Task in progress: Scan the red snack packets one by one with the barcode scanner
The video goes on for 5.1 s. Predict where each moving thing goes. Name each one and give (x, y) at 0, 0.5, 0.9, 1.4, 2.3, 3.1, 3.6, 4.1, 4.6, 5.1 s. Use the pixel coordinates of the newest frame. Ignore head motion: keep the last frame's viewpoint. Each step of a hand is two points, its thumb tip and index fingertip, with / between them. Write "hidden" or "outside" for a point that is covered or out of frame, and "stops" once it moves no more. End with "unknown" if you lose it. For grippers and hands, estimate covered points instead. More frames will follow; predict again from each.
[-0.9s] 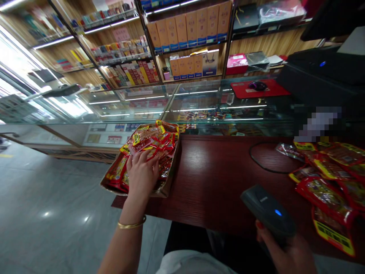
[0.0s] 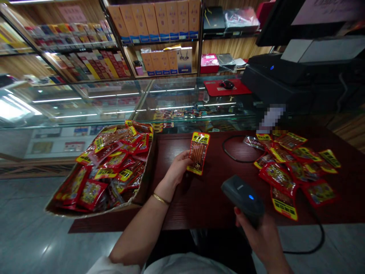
black barcode scanner: (243, 198) (234, 198) (228, 203) (230, 201) (286, 218) (241, 207) (248, 204) (240, 198) (231, 196) (224, 196)
long yellow-ended snack packet: (198, 153) (194, 155) (194, 161) (194, 159) (285, 151) hidden hidden hidden hidden hidden
small red snack packet: hidden hidden hidden hidden hidden (112, 160) (188, 150) (196, 152) (183, 160) (186, 159)
left hand: (196, 161)/(197, 153) (197, 159)/(202, 158) (195, 154)/(200, 163) (197, 161)/(201, 159) (274, 153)/(280, 150) (120, 167)/(124, 166) (174, 146)/(180, 152) (192, 160)/(189, 150) (186, 150)/(183, 150) (186, 150)/(183, 148)
right hand: (235, 210)/(237, 218) (229, 211)/(228, 213) (229, 215)/(225, 205) (232, 213)/(227, 204) (273, 225)/(270, 228) (231, 223)/(231, 222) (238, 218)/(238, 217) (232, 211)/(232, 213) (227, 208)/(226, 208) (223, 208)/(220, 204)

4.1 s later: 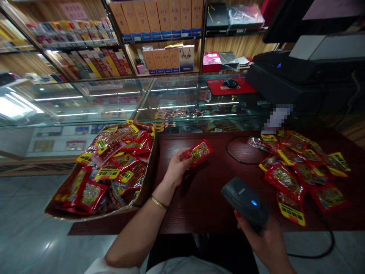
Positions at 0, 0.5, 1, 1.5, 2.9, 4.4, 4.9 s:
black barcode scanner: (246, 202) (236, 199) (229, 199) (229, 198) (312, 221) (249, 193) (249, 192)
small red snack packet: (199, 153) (186, 161) (189, 160) (191, 162) (324, 155) hidden hidden
small red snack packet: hidden hidden hidden hidden hidden (142, 162) (201, 176)
left hand: (196, 161)/(192, 151) (189, 151)/(186, 151) (190, 151)/(186, 149) (192, 153)/(189, 151) (327, 163)/(328, 151) (122, 158)/(124, 153) (197, 180)/(188, 164)
right hand: (237, 215)/(237, 217) (232, 212)/(231, 212) (227, 212)/(224, 207) (227, 212)/(225, 207) (305, 231)/(297, 229) (243, 207)/(243, 208) (246, 205)/(243, 204)

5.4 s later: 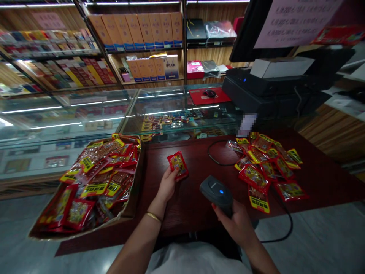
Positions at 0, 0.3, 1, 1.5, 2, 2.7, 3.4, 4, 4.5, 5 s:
black barcode scanner: (217, 193) (215, 194) (221, 197) (249, 204) (218, 193) (222, 194) (222, 196) (213, 199) (207, 205) (207, 206)
small red snack packet: (178, 166) (178, 165) (197, 166) (263, 152) hidden hidden hidden hidden hidden hidden
long yellow-ended snack packet: (120, 183) (120, 183) (120, 183) (120, 183) (120, 183) (139, 171) (170, 178) (170, 179) (173, 180) (178, 177)
left hand: (181, 168)/(180, 163) (178, 167)/(180, 162) (197, 171)/(198, 166) (243, 157)/(244, 152) (105, 186)/(100, 177) (126, 173)/(128, 168) (165, 166)/(168, 163) (172, 171)/(175, 168) (176, 184)/(179, 174) (179, 177)/(181, 171)
right hand: (215, 205)/(214, 205) (213, 205)/(214, 207) (221, 208)/(218, 203) (239, 212)/(237, 216) (213, 209)/(214, 210) (214, 209)/(218, 213) (216, 210)/(221, 219) (212, 213)/(211, 211) (210, 218)/(206, 209) (210, 219)/(206, 210)

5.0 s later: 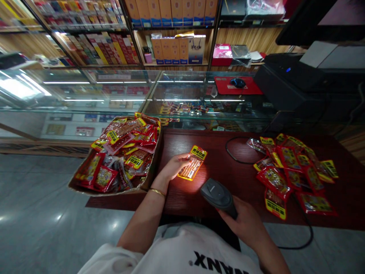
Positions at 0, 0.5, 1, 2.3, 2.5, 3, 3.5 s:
black barcode scanner: (218, 196) (228, 195) (270, 210) (225, 192) (228, 191) (232, 192) (233, 183)
long yellow-ended snack packet: (192, 163) (200, 158) (281, 167) (273, 184) stops
long yellow-ended snack packet: hidden hidden hidden (138, 157) (130, 147) (198, 154) (197, 157)
left hand: (194, 164)/(196, 158) (202, 155)/(202, 150) (285, 168)/(289, 160) (135, 161)/(134, 158) (121, 156)/(122, 155) (193, 160)/(192, 155) (185, 164)/(193, 156)
right hand: (220, 208)/(217, 200) (228, 208)/(224, 197) (260, 218)/(257, 216) (220, 203)/(225, 213) (222, 203)/(226, 211) (227, 202)/(228, 209) (227, 193)/(231, 201)

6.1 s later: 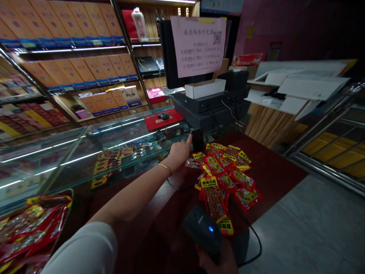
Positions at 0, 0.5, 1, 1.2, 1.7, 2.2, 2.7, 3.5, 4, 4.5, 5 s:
black barcode scanner: (203, 231) (191, 225) (171, 246) (166, 252) (168, 250) (167, 250) (165, 247) (165, 244) (161, 249) (162, 244) (166, 240)
small red snack packet: hidden hidden (41, 242) (43, 241) (1, 273) (76, 260) (128, 215) (136, 211) (128, 211) (123, 207) (129, 209)
left hand: (186, 148)/(190, 136) (125, 212)/(130, 200) (20, 272)/(37, 242) (36, 253)/(57, 234) outside/(14, 271) (44, 251)/(71, 243) (126, 212)/(128, 199) (129, 219)/(132, 211) (128, 221)/(131, 212) (123, 216)/(124, 209) (130, 214)/(129, 209)
right hand: (197, 245)/(202, 243) (185, 244)/(190, 254) outside outside outside (158, 273)/outside (158, 272)/outside (156, 269)/outside outside (153, 269)/outside (159, 263)/(169, 266)

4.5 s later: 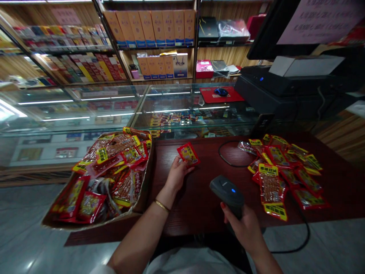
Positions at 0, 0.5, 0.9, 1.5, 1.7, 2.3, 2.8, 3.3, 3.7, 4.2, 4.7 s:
black barcode scanner: (227, 193) (226, 192) (232, 192) (231, 193) (234, 195) (272, 209) (231, 198) (232, 199) (235, 197) (232, 194) (228, 194)
small red snack packet: (188, 155) (191, 158) (201, 159) (199, 159) (205, 160) (266, 152) hidden hidden hidden hidden hidden
long yellow-ended snack packet: (114, 148) (114, 148) (114, 148) (114, 148) (114, 148) (114, 148) (117, 147) (144, 153) (200, 160) (193, 164) (189, 168)
left hand: (190, 161)/(185, 157) (193, 162)/(189, 159) (201, 164)/(195, 160) (200, 164)/(194, 160) (206, 166)/(200, 162) (270, 153)/(267, 149) (124, 157)/(126, 142) (138, 155)/(141, 150) (199, 167)/(195, 155) (188, 157)/(185, 154) (190, 163)/(185, 155)
right hand: (222, 204)/(227, 217) (222, 203)/(225, 210) (229, 203)/(228, 206) (230, 204)/(228, 204) (233, 207)/(231, 206) (264, 219)/(264, 238) (226, 214)/(228, 219) (225, 214)/(229, 221) (229, 209)/(233, 220) (226, 206)/(230, 218) (222, 206)/(228, 219)

